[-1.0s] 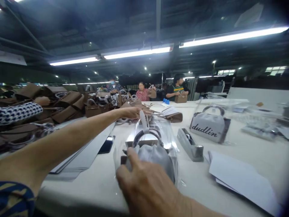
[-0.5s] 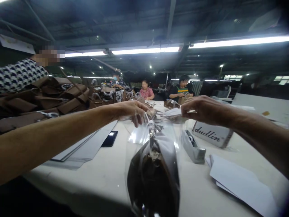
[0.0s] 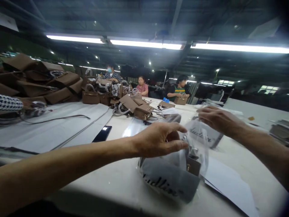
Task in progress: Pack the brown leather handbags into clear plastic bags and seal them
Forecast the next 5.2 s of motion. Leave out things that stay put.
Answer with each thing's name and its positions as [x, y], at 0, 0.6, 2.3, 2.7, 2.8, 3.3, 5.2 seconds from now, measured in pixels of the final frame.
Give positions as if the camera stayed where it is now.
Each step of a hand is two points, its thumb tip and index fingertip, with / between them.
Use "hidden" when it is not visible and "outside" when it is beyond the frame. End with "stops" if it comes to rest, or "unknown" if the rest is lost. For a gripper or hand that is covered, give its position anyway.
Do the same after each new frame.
brown handbag in clear plastic bag: [171, 169] [178, 151] [166, 155] [166, 136] [162, 129] [148, 142] [143, 140]
left hand: [190, 149]/[189, 134] [160, 143]/[164, 151] [179, 117]/[178, 114] [166, 95]/[166, 97] [164, 89]/[164, 92] unknown
right hand: [202, 118]/[204, 121] [189, 124]/[179, 123] unknown

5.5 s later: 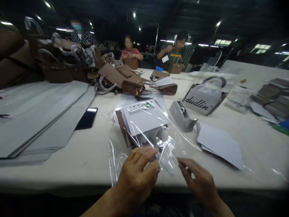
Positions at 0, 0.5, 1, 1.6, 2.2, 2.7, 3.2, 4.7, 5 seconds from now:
brown handbag in clear plastic bag: [142, 125] [149, 125] [145, 124] [146, 126] [145, 127] [145, 128] [145, 131] [144, 129] [142, 135]
small green sticker: [147, 105] [148, 106] [149, 107] [151, 110] [151, 110] [151, 112] [153, 113] [157, 113] [152, 116]
left hand: [155, 167]/[161, 166] [168, 135]/[168, 118] [161, 148]/[164, 133] [154, 156]/[160, 142] [154, 185]/[153, 159] [149, 165]/[151, 162] [148, 168]/[152, 162] [145, 169]/[145, 169] [142, 172]/[139, 174]
right hand: [182, 168]/[179, 158] [189, 174]/[179, 166] [179, 163]/[173, 161] [176, 177]/[168, 171] [176, 176]/[169, 168] [173, 178]/[165, 167] [175, 190]/[164, 181] [188, 163]/[185, 163] [173, 143]/[172, 146]

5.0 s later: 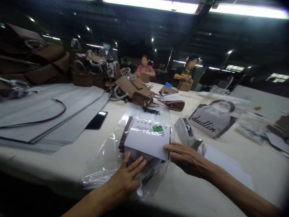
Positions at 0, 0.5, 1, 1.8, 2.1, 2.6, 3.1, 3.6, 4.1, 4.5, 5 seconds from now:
brown handbag in clear plastic bag: [145, 145] [144, 145] [144, 144] [145, 141] [146, 141] [147, 136] [147, 136] [146, 140] stops
small green sticker: [158, 128] [155, 129] [155, 129] [157, 128] [158, 128] [158, 127] [157, 127] [156, 128] [151, 126] [152, 127] [153, 128]
piece of clear tape: hidden hidden hidden hidden hidden hidden hidden [198, 148] [147, 133] [147, 133] hidden
left hand: [139, 183]/[136, 185] [133, 180]/[137, 182] [134, 183]/[137, 185] [140, 154]/[143, 152] [147, 148]/[151, 140] [147, 140]/[151, 138] [146, 140]/[150, 138] [146, 144]/[149, 139] [146, 145]/[147, 140] [145, 146]/[144, 141] [146, 145]/[149, 139]
right hand: [175, 159]/[173, 162] [163, 153]/[161, 149] [157, 145]/[160, 149] [150, 140]/[156, 143] [152, 137]/[155, 141] [195, 127]/[194, 127] [197, 133]/[199, 135] [197, 145]/[200, 151] [148, 138]/[153, 139] [149, 136]/[150, 136] [149, 136]/[152, 125]

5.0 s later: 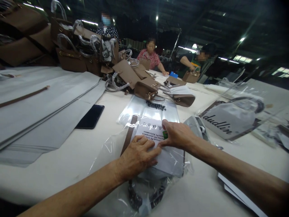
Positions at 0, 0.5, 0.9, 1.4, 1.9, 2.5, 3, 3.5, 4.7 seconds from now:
brown handbag in clear plastic bag: [154, 154] [155, 152] [159, 154] [155, 164] [154, 166] [157, 164] [157, 163] [157, 163] [156, 153]
small green sticker: [165, 134] [168, 134] [170, 136] [168, 146] [168, 146] [171, 143] [168, 140] [170, 138] [170, 131]
left hand: [157, 160]/[161, 150] [157, 160]/[160, 150] [156, 161]/[161, 150] [68, 207]/[68, 192] [87, 203]/[91, 199] [96, 207]/[101, 203] [96, 211]/[104, 203] [104, 200]/[105, 200] [145, 146]/[141, 146]
right hand: [160, 145]/[164, 129] [178, 145]/[170, 140] [171, 163]/[162, 153] outside outside outside/[131, 215] outside/[124, 215] outside/[128, 193] [152, 146]/[156, 149]

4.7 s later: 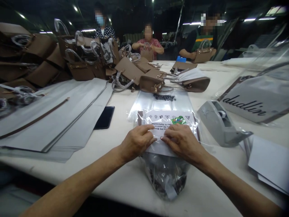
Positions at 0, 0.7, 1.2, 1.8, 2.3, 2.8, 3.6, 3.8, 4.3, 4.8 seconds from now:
brown handbag in clear plastic bag: [166, 145] [166, 139] [168, 146] [165, 148] [167, 143] [167, 139] [168, 138] [168, 138] [169, 137] [168, 142]
small green sticker: [178, 121] [179, 119] [177, 123] [173, 124] [176, 119] [178, 118] [178, 116] [178, 116] [179, 115] [176, 118]
piece of clear tape: hidden hidden hidden hidden hidden hidden hidden hidden [254, 130] [252, 141]
left hand: [154, 139]/[150, 139] [133, 141]/[136, 129] [116, 173]/[121, 171] [137, 160]/[136, 157] [157, 139]/[152, 140] [158, 137]/[155, 139] [158, 134]/[158, 134] [158, 134]/[158, 135] [159, 135]/[159, 134] [156, 134]/[156, 135]
right hand: [161, 137]/[166, 140] [167, 136]/[169, 141] unknown

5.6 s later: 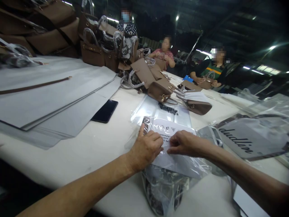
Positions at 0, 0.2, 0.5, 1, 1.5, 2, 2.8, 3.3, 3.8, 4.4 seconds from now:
brown handbag in clear plastic bag: [168, 157] [169, 157] [169, 157] [171, 156] [172, 160] [172, 170] [155, 175] [190, 211] hidden hidden
small green sticker: hidden hidden hidden [186, 136] [186, 138] [193, 156] [167, 165] outside hidden hidden
left hand: [164, 148]/[161, 146] [160, 150]/[169, 149] [158, 154]/[166, 153] [157, 152]/[167, 151] [143, 117]/[142, 123] [160, 119]/[155, 125] [168, 120]/[160, 125] [267, 137]/[226, 140] unknown
right hand: [171, 152]/[178, 153] [170, 151]/[176, 151] [174, 149]/[184, 145] [202, 155]/[198, 143] [212, 148]/[194, 148] [216, 181]/[194, 164] [203, 190]/[188, 182] outside/[189, 200] unknown

